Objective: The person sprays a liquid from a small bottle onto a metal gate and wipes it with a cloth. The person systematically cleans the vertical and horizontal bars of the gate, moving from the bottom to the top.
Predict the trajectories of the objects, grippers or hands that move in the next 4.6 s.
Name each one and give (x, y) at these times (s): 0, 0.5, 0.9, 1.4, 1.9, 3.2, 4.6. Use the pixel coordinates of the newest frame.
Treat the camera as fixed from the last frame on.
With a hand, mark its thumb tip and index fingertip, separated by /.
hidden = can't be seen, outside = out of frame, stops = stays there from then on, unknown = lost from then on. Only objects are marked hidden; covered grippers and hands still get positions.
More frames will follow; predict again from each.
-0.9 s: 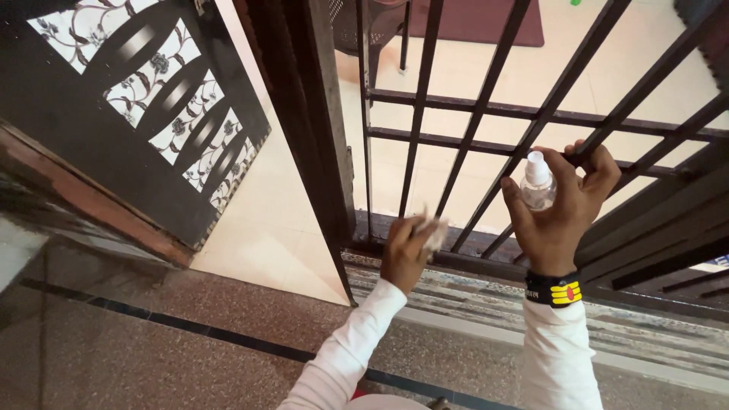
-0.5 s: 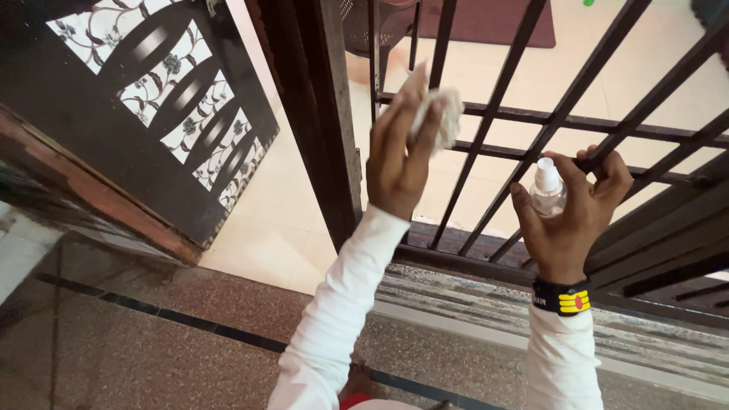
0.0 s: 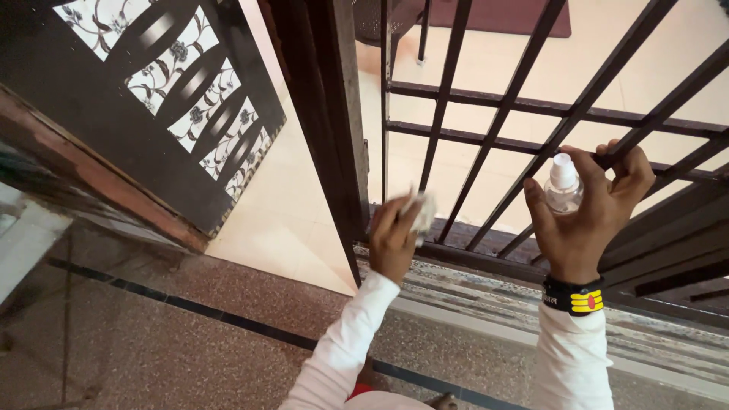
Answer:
crumpled white cloth: (420, 214) (435, 148) (412, 213) (436, 135) (420, 209) (394, 152) (395, 156)
left hand: (414, 219)/(422, 199) (427, 155)/(433, 139) (409, 224)/(410, 197) (440, 140)/(455, 125) (412, 221)/(410, 193) (384, 159)/(397, 136) (396, 164)/(404, 142)

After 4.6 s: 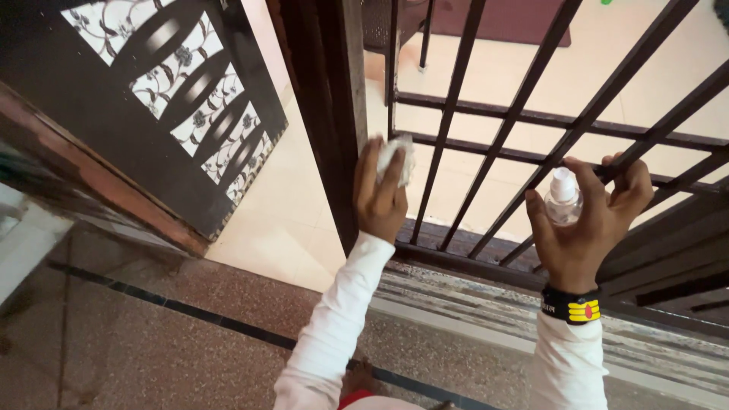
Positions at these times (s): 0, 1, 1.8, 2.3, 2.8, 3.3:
crumpled white cloth: (395, 161) (388, 200) (392, 161) (387, 162) (382, 159) (385, 230)
left hand: (396, 168)/(404, 146) (394, 211)/(399, 190) (402, 159)/(388, 142) (390, 153)/(372, 129) (392, 148)/(376, 125) (390, 224)/(379, 213)

